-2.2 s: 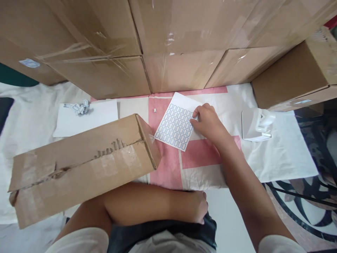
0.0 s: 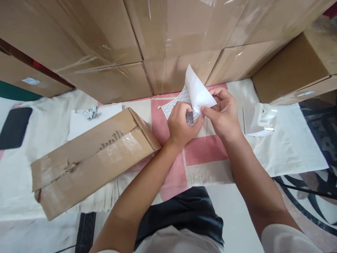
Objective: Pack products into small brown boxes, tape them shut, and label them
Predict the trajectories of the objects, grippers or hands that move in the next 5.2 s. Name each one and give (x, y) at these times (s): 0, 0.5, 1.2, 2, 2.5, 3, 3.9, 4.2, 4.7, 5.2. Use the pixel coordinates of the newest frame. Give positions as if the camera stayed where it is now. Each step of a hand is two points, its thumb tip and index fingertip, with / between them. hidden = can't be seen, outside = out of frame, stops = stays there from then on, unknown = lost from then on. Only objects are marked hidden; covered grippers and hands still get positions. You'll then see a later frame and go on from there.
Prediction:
taped brown box with printed lettering: (95, 160) (95, 160) (95, 160) (95, 160) (95, 160) (95, 160) (114, 159) (115, 158) (112, 160) (111, 161)
sheet of blue-bordered labels: (189, 98) (190, 94) (195, 95) (195, 99) (176, 109) stops
small blue-bordered label: hidden hidden hidden hidden (190, 104) (174, 121) (145, 168) (147, 157) (148, 161) (149, 166)
left hand: (200, 113)/(191, 114) (196, 110)/(193, 112) (194, 110)/(193, 113) (189, 103)/(187, 109) (188, 107)/(190, 118) (162, 189)/(158, 155) (71, 191)/(79, 149) stops
right hand: (197, 106)/(207, 99) (193, 110)/(196, 106) (193, 106)/(198, 108) (213, 96)/(215, 94) (192, 106)/(189, 98) (177, 121)/(174, 118) (154, 167)/(142, 168) (148, 158)/(143, 146) (146, 161)/(141, 154) (149, 165)/(148, 168)

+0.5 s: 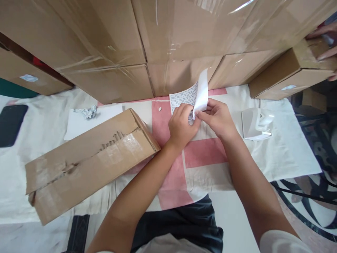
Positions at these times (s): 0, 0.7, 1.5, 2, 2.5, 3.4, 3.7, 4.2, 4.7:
taped brown box with printed lettering: (92, 163) (92, 163) (92, 163) (92, 163) (92, 163) (117, 165) stops
sheet of blue-bordered labels: (191, 97) (195, 98) (195, 103) (176, 111) stops
small blue-bordered label: hidden hidden hidden (192, 107) (175, 123) (145, 170) (148, 159) (148, 164) (149, 168)
left hand: (197, 113)/(194, 115) (195, 113)/(194, 116) (190, 106)/(188, 112) (190, 110)/(191, 121) (165, 192)/(160, 157) (69, 194)/(79, 150) stops
right hand: (194, 113)/(197, 110) (195, 109)/(200, 111) (213, 100)/(216, 98) (194, 110)/(191, 101) (179, 124)/(176, 120) (155, 170)/(143, 170) (149, 160)/(144, 148) (147, 164)/(142, 156) (149, 168)/(149, 170)

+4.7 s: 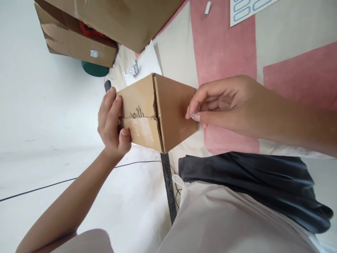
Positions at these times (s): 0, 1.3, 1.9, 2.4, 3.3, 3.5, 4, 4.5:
taped brown box with printed lettering: (154, 112) (158, 112) (158, 112) (159, 112) (158, 114) (162, 111) (163, 94) (169, 110)
small blue-bordered label: (193, 116) (186, 114) (185, 116) (185, 116) (185, 116) (188, 113) (185, 93) (180, 117)
left hand: (128, 134)/(119, 98) (127, 132)/(119, 97) (126, 132)/(119, 97) (128, 132)/(120, 97) (126, 129)/(121, 96) (127, 128)/(121, 95) (126, 117)/(118, 85) (128, 124)/(124, 87)
right hand: (194, 116)/(193, 118) (189, 120)/(182, 91) (187, 118)/(185, 93) (185, 117)/(182, 91) (184, 115)/(188, 97) (187, 113)/(189, 92) (183, 101)/(184, 73) (183, 107)/(191, 88)

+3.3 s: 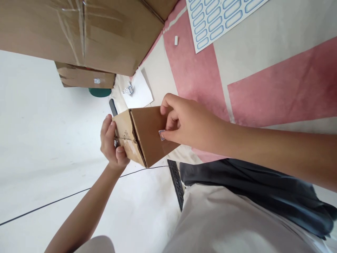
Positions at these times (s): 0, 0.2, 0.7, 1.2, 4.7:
taped brown box with printed lettering: (141, 135) (145, 132) (144, 119) (156, 131) hidden
small blue-bordered label: (162, 135) (162, 133) (158, 117) (171, 133) hidden
green drink can: (100, 92) (100, 92) (100, 92) (100, 92) (124, 131)
plain brown box with tabbed flaps: (86, 77) (86, 77) (86, 77) (86, 77) (160, 155)
left hand: (120, 148)/(114, 121) (120, 147)/(114, 121) (119, 139)/(110, 114) (121, 144)/(115, 115) (112, 140)/(116, 121)
right hand: (164, 132)/(165, 118) (168, 129)/(167, 112) (161, 122)/(162, 97) (161, 127)/(168, 109) (159, 192)/(151, 185)

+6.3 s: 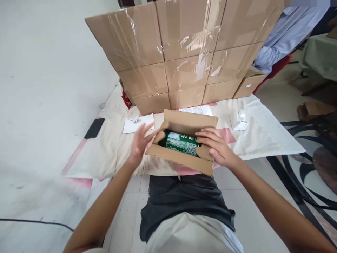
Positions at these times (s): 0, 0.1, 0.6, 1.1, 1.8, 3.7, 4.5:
left hand: (141, 150)/(150, 125) (153, 163)/(159, 135) (162, 147)/(170, 136) (177, 158)/(176, 141) (177, 157)/(175, 142) (177, 158)/(176, 143) (187, 156)/(182, 141)
right hand: (210, 149)/(196, 141) (211, 144)/(203, 130) (206, 137)/(195, 138) (248, 122)/(247, 123) (243, 114)/(241, 117) unknown

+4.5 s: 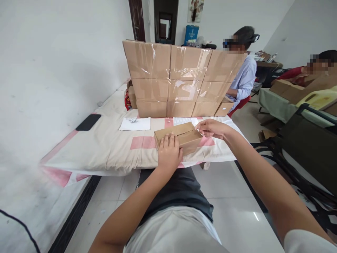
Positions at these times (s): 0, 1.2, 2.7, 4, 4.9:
strip of clear tape: (200, 131) (194, 128) (188, 144) (193, 145) (198, 130)
left hand: (180, 148)/(176, 137) (181, 148)/(178, 137) (185, 146)/(184, 149) (190, 146)/(188, 139) (187, 139)/(186, 131)
right hand: (197, 131)/(197, 130) (187, 124)/(186, 119) (188, 145)/(181, 131) (193, 144)/(184, 133) (196, 126)/(194, 119)

